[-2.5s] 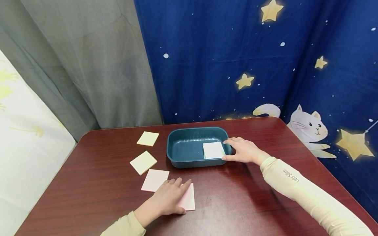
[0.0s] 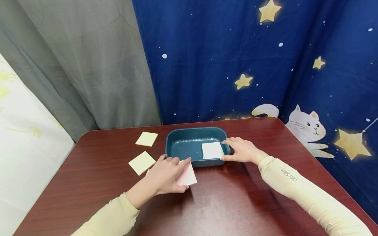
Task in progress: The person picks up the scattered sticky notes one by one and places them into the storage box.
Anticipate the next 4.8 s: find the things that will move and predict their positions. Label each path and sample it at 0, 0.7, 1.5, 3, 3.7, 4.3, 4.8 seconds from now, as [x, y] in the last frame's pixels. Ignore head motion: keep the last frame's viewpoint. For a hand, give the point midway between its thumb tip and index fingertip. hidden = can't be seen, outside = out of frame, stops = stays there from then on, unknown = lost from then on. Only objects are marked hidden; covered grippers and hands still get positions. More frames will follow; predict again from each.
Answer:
pink sticky note pad: [185, 176] [185, 157] [186, 147] [187, 152] stops
left hand: [186, 173] [184, 157] [186, 147] [186, 152] stops

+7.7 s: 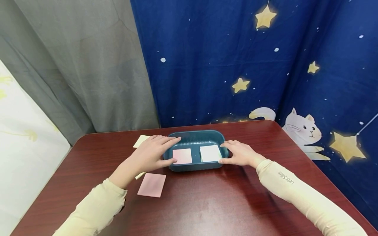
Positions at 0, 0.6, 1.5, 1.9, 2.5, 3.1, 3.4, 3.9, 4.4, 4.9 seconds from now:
left hand: [175, 150] [173, 161] [169, 174] [165, 175] [160, 182] stops

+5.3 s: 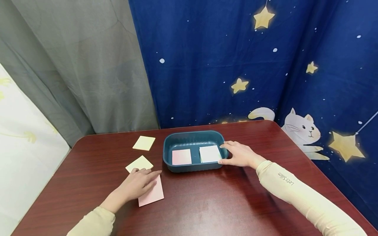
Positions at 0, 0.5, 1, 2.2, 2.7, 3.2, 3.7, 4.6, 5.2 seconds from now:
pink sticky note pad: [151, 191] [152, 192] [154, 189] [158, 178] [163, 171] [168, 164] [172, 157] [178, 150] [178, 149]
left hand: [155, 178] [154, 177] [157, 177] [161, 166] [165, 159] [170, 153] [174, 147] [181, 138] [181, 138]

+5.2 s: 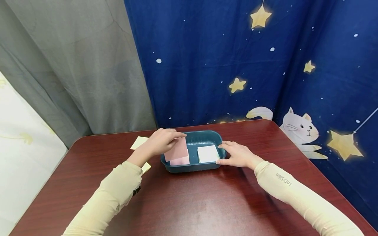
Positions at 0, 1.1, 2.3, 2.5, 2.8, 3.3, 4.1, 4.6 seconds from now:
pink sticky note pad: [175, 149] [176, 153] [177, 156] stops
left hand: [178, 139] [177, 143] [178, 147] [177, 147] [177, 147] [177, 149] stops

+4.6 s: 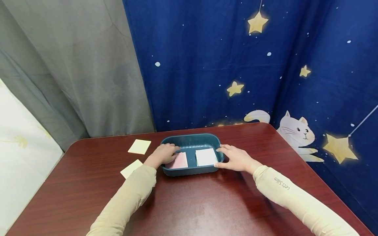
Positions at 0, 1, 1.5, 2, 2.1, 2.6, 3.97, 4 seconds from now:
left hand: [175, 153] [176, 149] [179, 147] [177, 147] [176, 147] [168, 148] [152, 151] [152, 151]

